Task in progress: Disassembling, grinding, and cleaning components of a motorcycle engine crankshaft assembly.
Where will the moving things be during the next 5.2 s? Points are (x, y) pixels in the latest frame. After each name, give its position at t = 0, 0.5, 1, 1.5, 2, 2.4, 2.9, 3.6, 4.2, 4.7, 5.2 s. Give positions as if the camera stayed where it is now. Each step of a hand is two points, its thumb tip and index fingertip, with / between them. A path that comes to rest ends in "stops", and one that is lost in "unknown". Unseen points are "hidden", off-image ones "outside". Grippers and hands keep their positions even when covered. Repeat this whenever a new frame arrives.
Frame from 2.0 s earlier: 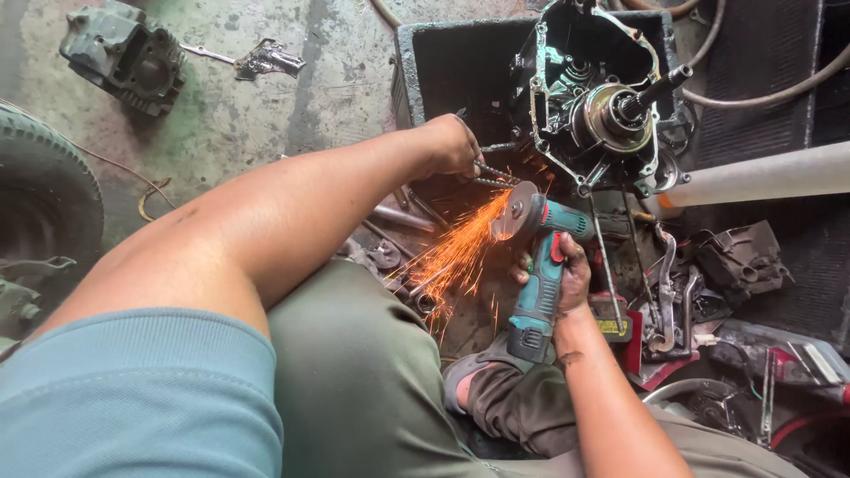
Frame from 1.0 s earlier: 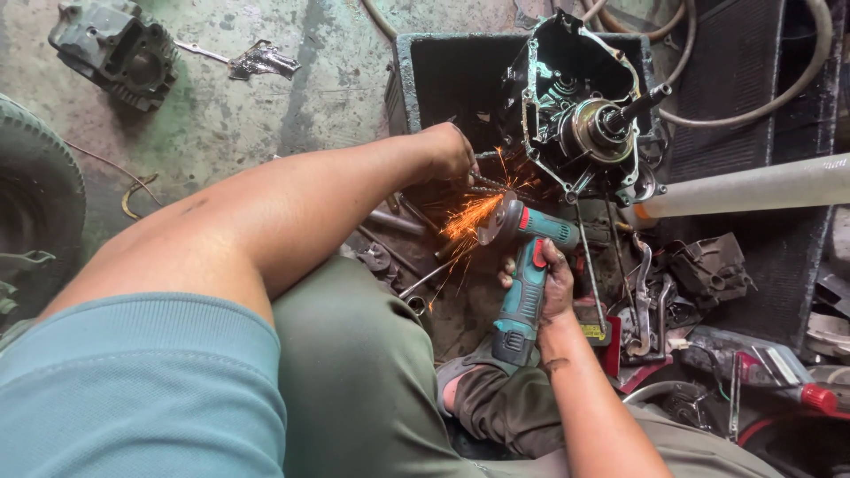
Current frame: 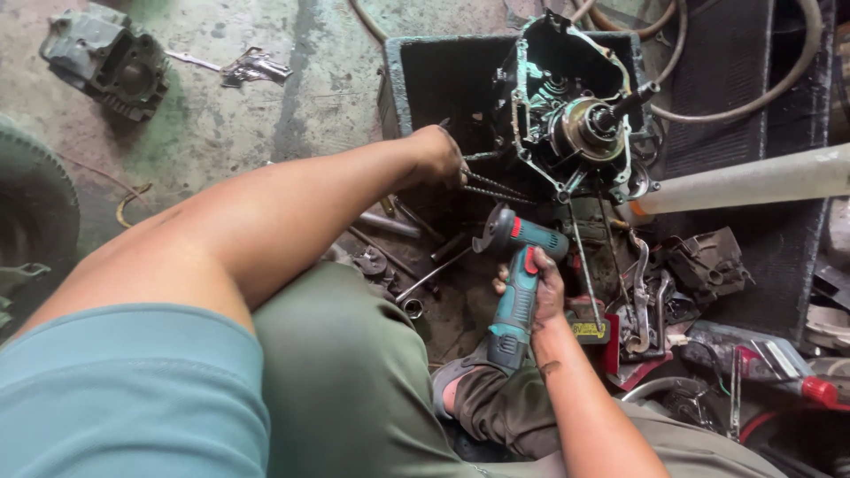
teal cordless angle grinder: (521, 279) (514, 319) (525, 299) (514, 282) (511, 270) (509, 269) (511, 262) (510, 258) (512, 257) (518, 278) (515, 265)
metal timing chain: (491, 186) (506, 176) (500, 182) (489, 182) (483, 184) (480, 181) stops
left hand: (460, 173)/(463, 172) (474, 170)/(494, 162) (475, 184)/(477, 173) (456, 179)/(472, 178) (461, 192)/(467, 185) (459, 192)/(464, 184) (460, 192)/(465, 184) (459, 190)/(464, 183) (459, 191)/(463, 183) (449, 177)/(455, 175) (450, 177)/(455, 177)
right hand: (543, 250)/(527, 257) (529, 292)/(504, 291) (554, 258)/(524, 262) (548, 247)/(507, 248) (544, 238)/(504, 236) (542, 236)/(506, 237) (543, 232)/(511, 234) (541, 227)/(508, 234) (542, 227)/(507, 229) (548, 249)/(520, 245) (545, 235)/(509, 233)

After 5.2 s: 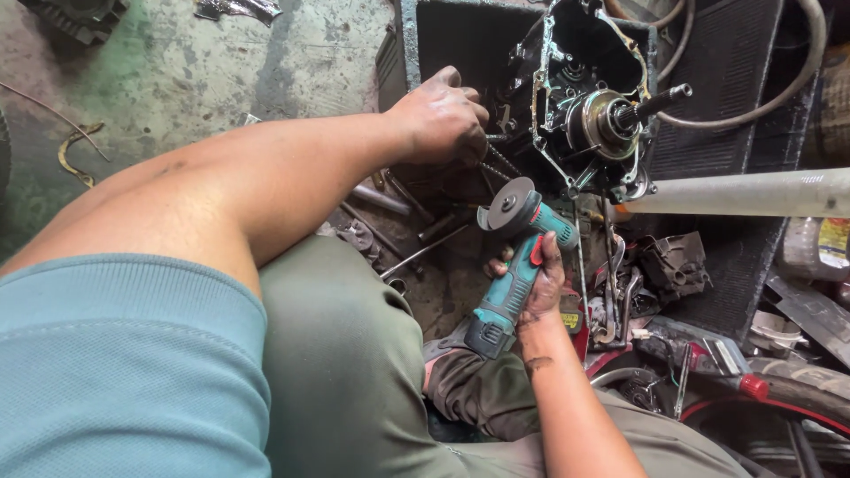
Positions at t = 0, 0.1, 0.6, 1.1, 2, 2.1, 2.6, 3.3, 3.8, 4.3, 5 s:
metal timing chain: (501, 162) (501, 161) (498, 160) (503, 167) (498, 162) (498, 162) (497, 160) (498, 161) (499, 161) (504, 161) (529, 154)
left hand: (466, 159)/(471, 159) (468, 159)/(473, 159) (468, 163)/(473, 159) (461, 154)/(471, 156) (468, 162)/(473, 160) (469, 149)/(476, 157) (468, 159)/(473, 159) (467, 163)/(473, 162) (463, 157)/(473, 160) (472, 160)/(476, 162) (483, 158)/(499, 158)
right hand: (558, 235)/(518, 227) (559, 233)/(518, 224) (554, 226)/(515, 218) (540, 235)/(517, 239) (546, 230)/(512, 224) (548, 229)/(511, 220) (545, 228)/(508, 223) (543, 228)/(508, 224) (542, 227)/(510, 226) (540, 227)/(510, 227) (547, 234)/(527, 239)

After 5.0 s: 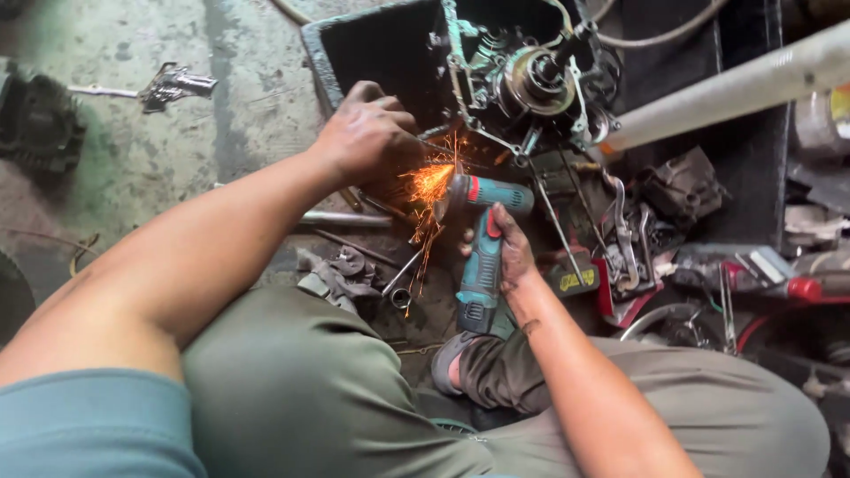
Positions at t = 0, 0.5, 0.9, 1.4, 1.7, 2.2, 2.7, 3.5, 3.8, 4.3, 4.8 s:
teal cordless angle grinder: (483, 242) (487, 234) (486, 253) (539, 228) (632, 261) outside (227, 111) (190, 93) (173, 87) (211, 107) (211, 107)
engine crankcase with crankshaft and long studs: (521, 73) (521, 73) (521, 73) (521, 73) (521, 73) (521, 73) (521, 73) (521, 73) (521, 73) (519, 104) (525, 87)
metal timing chain: (438, 143) (443, 144) (456, 140) (462, 161) (462, 161) (462, 161) (462, 161) (462, 161) (462, 161) (462, 161) (469, 163)
left hand: (405, 161)/(421, 155) (406, 151)/(408, 148) (401, 127)/(424, 124) (516, 286)/(465, 253) (644, 334)/(583, 277) (377, 126)/outside (239, 164)/(181, 137) (199, 144)/(155, 116) (182, 151)/(141, 108) (406, 171)/(394, 144) (459, 203)/(452, 152)
right hand: (503, 204)/(489, 215) (505, 196)/(487, 209) (492, 219)/(475, 231) (550, 196)/(526, 195) (654, 233)/(619, 218) (704, 299)/(690, 264) (601, 284)/(609, 263) (593, 308)/(590, 294) (591, 284)/(581, 270) (553, 262)/(550, 276) (544, 236)/(546, 255)

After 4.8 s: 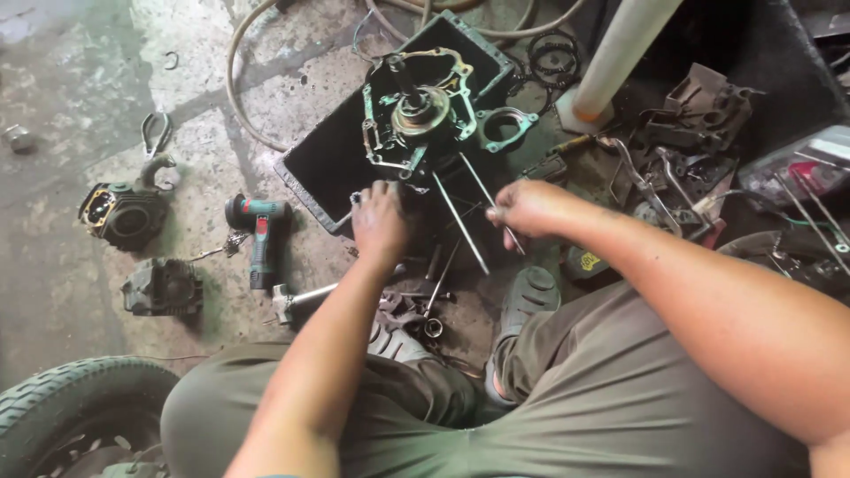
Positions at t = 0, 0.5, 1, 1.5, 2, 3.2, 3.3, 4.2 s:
engine crankcase with crankshaft and long studs: (420, 117) (425, 120) (430, 122) (421, 123) (437, 119) (436, 112) (433, 109) (426, 107)
metal timing chain: (410, 187) (407, 187) (425, 221) (399, 215) (410, 207) (448, 207) (439, 206) (447, 208)
left hand: (420, 219)/(396, 186) (390, 215)/(371, 191) (412, 265)/(403, 255) (371, 239)/(362, 242) (387, 239)/(373, 238) (444, 250)/(434, 254) (437, 252)/(423, 254) (443, 249)/(433, 260)
right hand: (488, 214)/(502, 229) (488, 216)/(509, 228) (490, 218)/(509, 227) (489, 202)/(492, 207) (454, 182)/(456, 188) (480, 159)/(479, 174) (476, 159)/(477, 175) (474, 188)/(465, 207)

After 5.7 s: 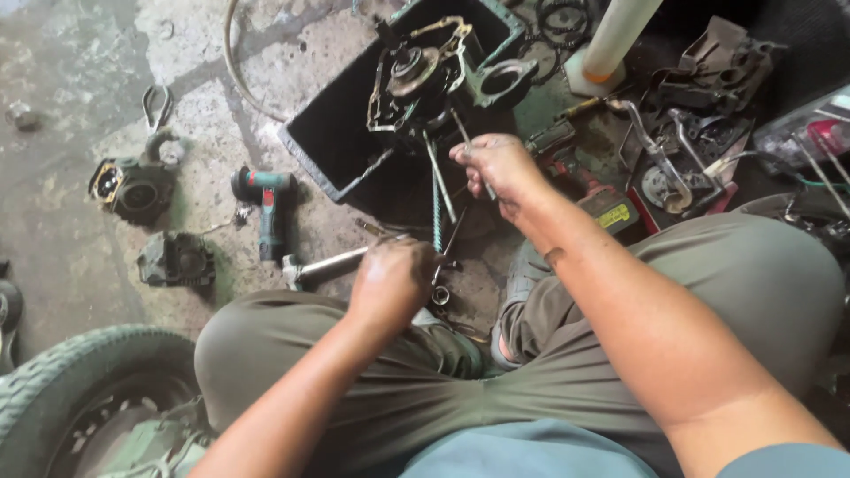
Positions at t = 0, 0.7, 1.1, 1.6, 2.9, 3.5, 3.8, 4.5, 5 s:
engine crankcase with crankshaft and long studs: (422, 82) (428, 98) (454, 115) (406, 82) (423, 122) (426, 132) (412, 111) (346, 130) (342, 134)
metal timing chain: (436, 212) hidden hidden hidden (383, 206) hidden hidden hidden (398, 204)
left hand: (438, 260)/(430, 266) (458, 175)/(474, 175) (460, 161)/(470, 173) (428, 181)/(437, 180) (429, 198)/(439, 197) (441, 221)/(446, 212) (439, 225)/(444, 230) (401, 241)/(394, 219) (393, 236)/(398, 221)
right hand: (458, 153)/(455, 158) (521, 78)/(534, 84) (538, 111)/(523, 109) (438, 69)/(436, 43) (435, 198)/(435, 202) (510, 146)/(496, 147) (459, 138)/(453, 113) (358, 167)/(359, 87) (398, 202)/(400, 201)

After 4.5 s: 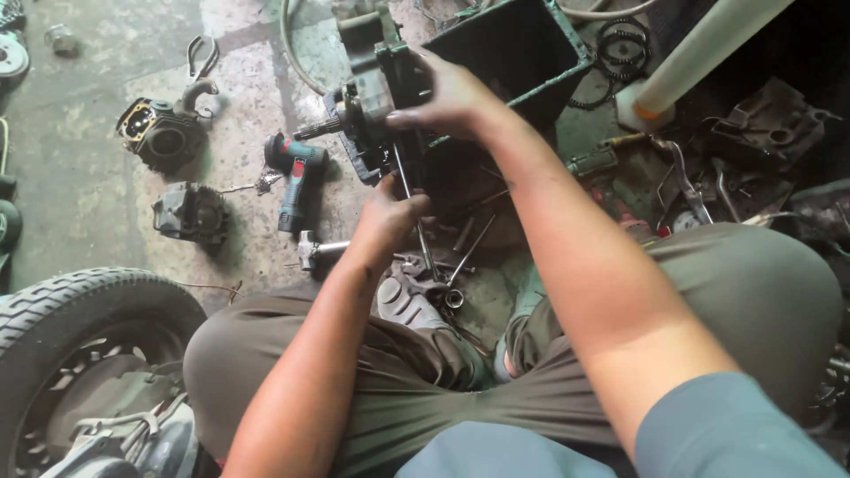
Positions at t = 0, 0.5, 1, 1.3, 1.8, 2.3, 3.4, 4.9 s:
engine crankcase with crankshaft and long studs: (380, 96) (379, 102) (379, 102) (388, 91) (378, 107) (374, 116) (390, 113) (390, 123)
metal timing chain: hidden (420, 172) (416, 158) (416, 165) (416, 174) (415, 181) (444, 199) hidden
left hand: (423, 199)/(417, 181) (416, 195)/(421, 183) (420, 188)/(422, 181) (376, 150)/(317, 115) (358, 166)/(330, 133) (341, 176)/(328, 163) (345, 134)/(339, 131) (359, 160)/(347, 125)
right hand: (393, 121)/(403, 47) (421, 169)/(423, 170) (415, 159)/(409, 161) (468, 137)/(467, 133) (455, 189)/(454, 177) (433, 229)/(426, 199) (461, 240)/(451, 243) (417, 167)/(425, 164)

